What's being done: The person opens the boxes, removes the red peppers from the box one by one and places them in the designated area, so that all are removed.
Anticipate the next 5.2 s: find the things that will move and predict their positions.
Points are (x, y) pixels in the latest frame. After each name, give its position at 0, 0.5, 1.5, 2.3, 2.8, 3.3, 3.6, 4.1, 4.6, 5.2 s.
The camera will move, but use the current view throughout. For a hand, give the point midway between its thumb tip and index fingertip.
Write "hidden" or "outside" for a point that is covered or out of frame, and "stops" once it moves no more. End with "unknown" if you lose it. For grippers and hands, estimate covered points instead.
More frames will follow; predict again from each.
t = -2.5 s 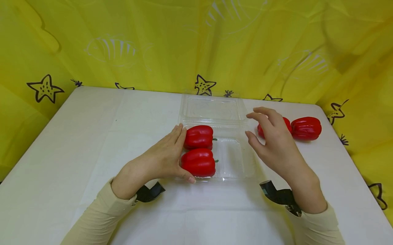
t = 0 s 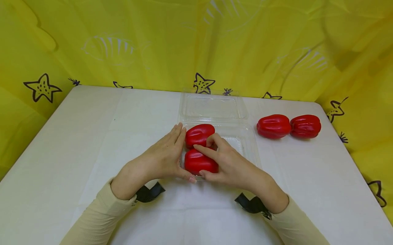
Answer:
large red bell pepper: (201, 162) (203, 162) (208, 161) (219, 158) (229, 150) (250, 139) (259, 136) (275, 134) (280, 140) (281, 146)
right hand: (201, 160) (202, 161) (204, 162) (213, 152) (224, 148) (246, 137) (255, 135) (270, 135) (274, 140) (273, 148)

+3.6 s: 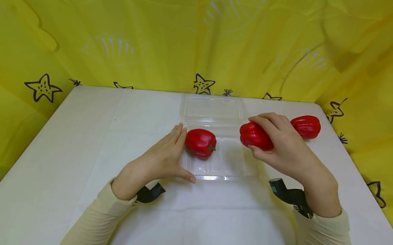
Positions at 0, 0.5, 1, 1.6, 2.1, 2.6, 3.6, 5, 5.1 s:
large red bell pepper: (259, 137) (275, 134) (280, 140) (281, 147) (280, 153) (278, 153) (283, 154) stops
right hand: (254, 135) (270, 136) (274, 140) (273, 148) (272, 153) (276, 151) (256, 140) (204, 151) (205, 151)

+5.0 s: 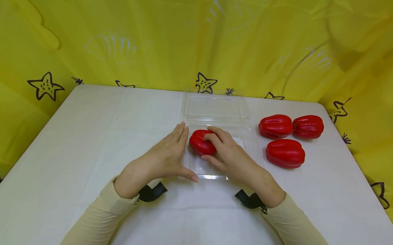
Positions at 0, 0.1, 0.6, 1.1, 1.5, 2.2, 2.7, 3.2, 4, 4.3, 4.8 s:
red bell pepper: (204, 143) (205, 144) (215, 147) (220, 150) (227, 144) (245, 135) (262, 131) (276, 129) (306, 132) (314, 136) (318, 142)
right hand: (206, 150) (206, 151) (213, 149) (215, 151) (224, 146) (241, 138) (259, 132) (277, 131) (306, 134) (315, 137) (317, 143)

